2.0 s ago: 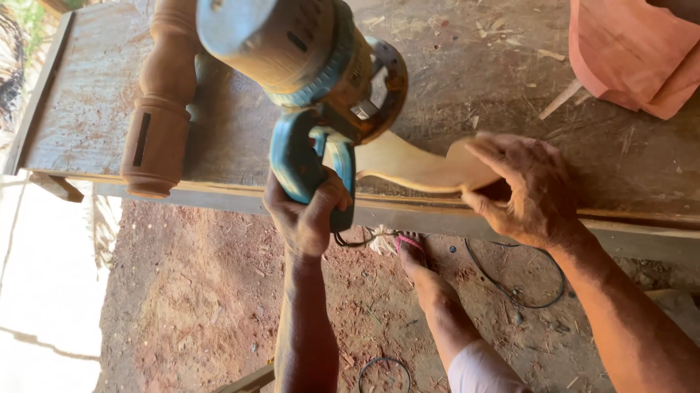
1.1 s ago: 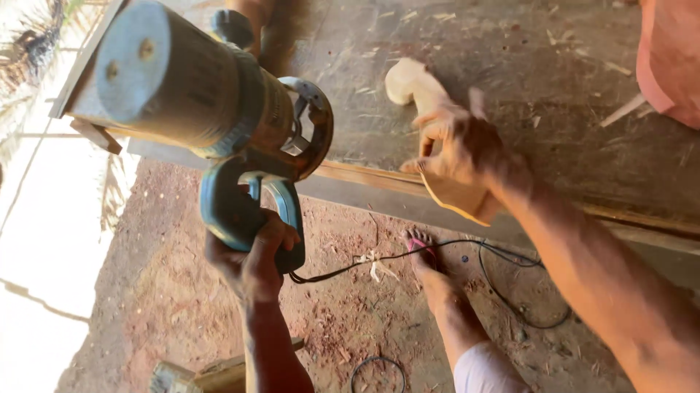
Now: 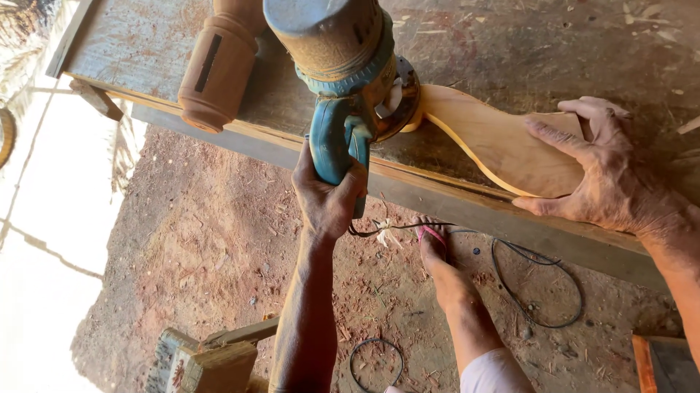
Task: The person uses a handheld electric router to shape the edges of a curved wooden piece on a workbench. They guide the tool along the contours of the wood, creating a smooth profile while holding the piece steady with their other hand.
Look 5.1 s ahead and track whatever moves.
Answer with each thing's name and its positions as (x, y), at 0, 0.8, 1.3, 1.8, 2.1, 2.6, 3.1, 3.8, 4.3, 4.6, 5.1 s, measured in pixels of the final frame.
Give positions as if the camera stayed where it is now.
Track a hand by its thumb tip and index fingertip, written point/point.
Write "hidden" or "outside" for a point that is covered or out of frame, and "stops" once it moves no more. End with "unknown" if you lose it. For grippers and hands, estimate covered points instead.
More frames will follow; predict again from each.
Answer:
blue handheld electric router: (348, 82) (347, 78) (353, 74) (362, 77) (360, 73) (359, 70) (359, 72) stops
left hand: (354, 164)/(343, 137) (369, 142)/(350, 115) (364, 148)/(350, 126) (369, 151)/(357, 128) (367, 149)/(355, 126) (364, 149)/(354, 126) (363, 153)/(354, 127) (362, 156)/(351, 127) stops
right hand: (522, 212)/(530, 129) (515, 200)/(556, 105) (521, 201)/(558, 104) (527, 201)/(563, 105) (529, 203)/(563, 105) (525, 202)/(561, 105) (524, 199)/(560, 104) (524, 199)/(557, 105) (519, 201)/(555, 107) (515, 200)/(553, 107) (513, 200)/(552, 107)

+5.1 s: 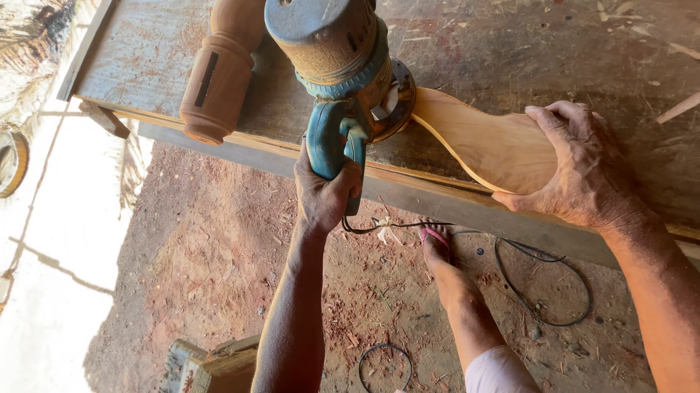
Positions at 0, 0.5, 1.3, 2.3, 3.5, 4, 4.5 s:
blue handheld electric router: (343, 88) (341, 92) (340, 98) (342, 108) (346, 116) (350, 118) (352, 120)
left hand: (352, 167)/(342, 137) (351, 171)/(342, 135) (350, 176)/(343, 140) (355, 183)/(346, 159) (356, 193)/(348, 160) (359, 196)/(349, 147) (361, 196)/(353, 157)
right hand: (503, 202)/(535, 111) (500, 203)/(531, 113) (499, 205)/(530, 112) (500, 202)/(529, 110) (491, 198)/(524, 109) stops

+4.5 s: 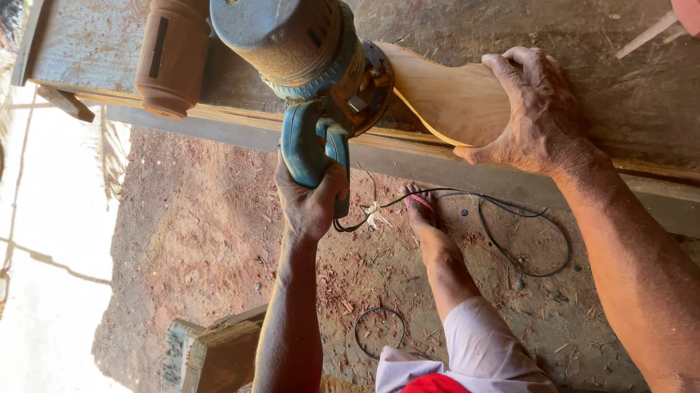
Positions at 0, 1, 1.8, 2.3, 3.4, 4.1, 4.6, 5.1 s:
blue handheld electric router: (313, 87) (320, 86) (327, 84) (329, 85) (338, 78) (345, 67) (346, 60) (350, 56)
left hand: (333, 168)/(320, 128) (340, 168)/(324, 120) (345, 165)/(330, 118) (348, 163)/(330, 118) (354, 153)/(340, 121) (359, 142)/(345, 112) (361, 134)/(345, 97) (362, 133)/(348, 96)

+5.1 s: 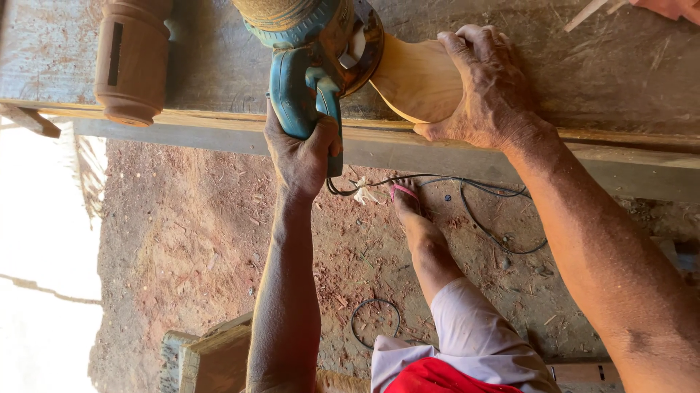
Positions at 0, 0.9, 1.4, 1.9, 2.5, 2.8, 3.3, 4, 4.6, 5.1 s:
blue handheld electric router: (305, 44) (310, 36) (317, 36) (323, 45) (319, 56) (319, 57) (319, 62) (323, 76) (322, 83) (321, 89)
curved light wooden piece: (402, 68) (405, 70) (406, 74) (407, 79) (407, 82) (406, 82) (409, 79) (411, 75) (407, 59) (404, 55)
left hand: (327, 120)/(309, 84) (326, 122)/(314, 89) (333, 120)/(319, 83) (340, 129)/(326, 91) (339, 142)/(327, 110) (338, 144)/(327, 110) (339, 148)/(328, 105) (343, 161)/(331, 118) (341, 173)/(330, 138) (338, 179)/(326, 139)
right hand: (424, 138)/(445, 35) (427, 147)/(450, 39) (420, 150)/(445, 42) (409, 146)/(433, 55) (439, 150)/(435, 58) (431, 148)/(436, 57) (422, 156)/(438, 51) (417, 162)/(437, 54) (392, 161)/(426, 57) (381, 166)/(423, 50)

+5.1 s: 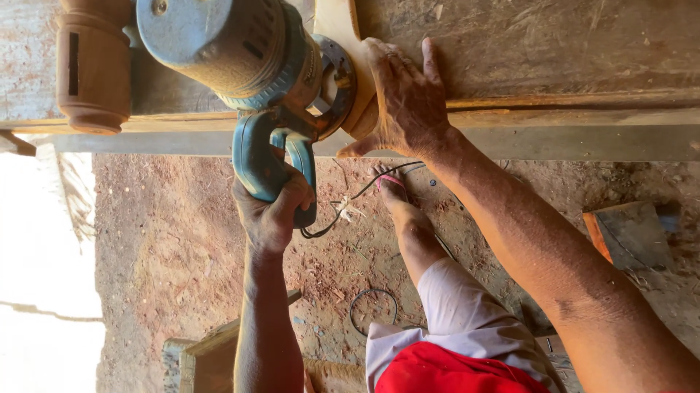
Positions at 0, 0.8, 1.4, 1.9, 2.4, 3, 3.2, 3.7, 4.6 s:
blue handheld electric router: (268, 93) (274, 104) (273, 109) (277, 115) (280, 120) (285, 125) (282, 124) (281, 124) (284, 130)
left hand: (297, 180)/(281, 142) (300, 191)/(284, 154) (300, 200)/(289, 166) (303, 202)/(289, 175) (307, 206)/(293, 181) (310, 208)/(296, 184) (310, 207)/(295, 183) (309, 209)/(295, 186) (307, 214)/(295, 190)
right hand: (345, 163)/(371, 45) (382, 158)/(357, 42) (368, 154)/(350, 38) (367, 155)/(353, 37) (361, 148)/(356, 33) (385, 139)/(355, 44) (379, 131)/(356, 44) (373, 125)/(353, 43) (364, 130)/(352, 39)

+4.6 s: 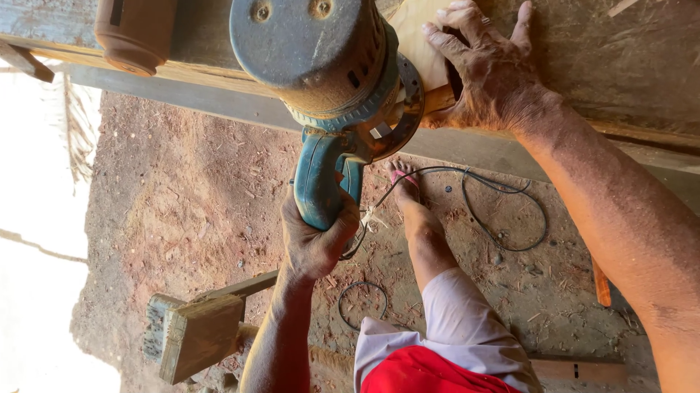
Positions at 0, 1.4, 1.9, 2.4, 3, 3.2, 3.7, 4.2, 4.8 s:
blue handheld electric router: (345, 115) (345, 124) (343, 126) (290, 149) (237, 97) (258, 99) (323, 71) (355, 71) (281, 70)
curved light wooden piece: (416, 46) (416, 45) (416, 36) (421, 48) (430, 37) (434, 38) (438, 42) (450, 56) (431, 46)
left hand: (351, 208)/(342, 179) (353, 214)/(344, 189) (352, 217)/(339, 183) (300, 253)/(284, 197) (261, 190)/(242, 137) (279, 193)/(262, 144) (331, 171)/(320, 146) (354, 174)/(345, 154) (300, 162)/(287, 128)
right hand: (418, 129)/(429, 31) (422, 125)/(431, 21) (422, 125)/(425, 31) (455, 138)/(439, 36) (430, 134)/(468, 44) (450, 130)/(488, 27) (450, 134)/(492, 32) (446, 136)/(486, 34) (459, 131)/(477, 49)

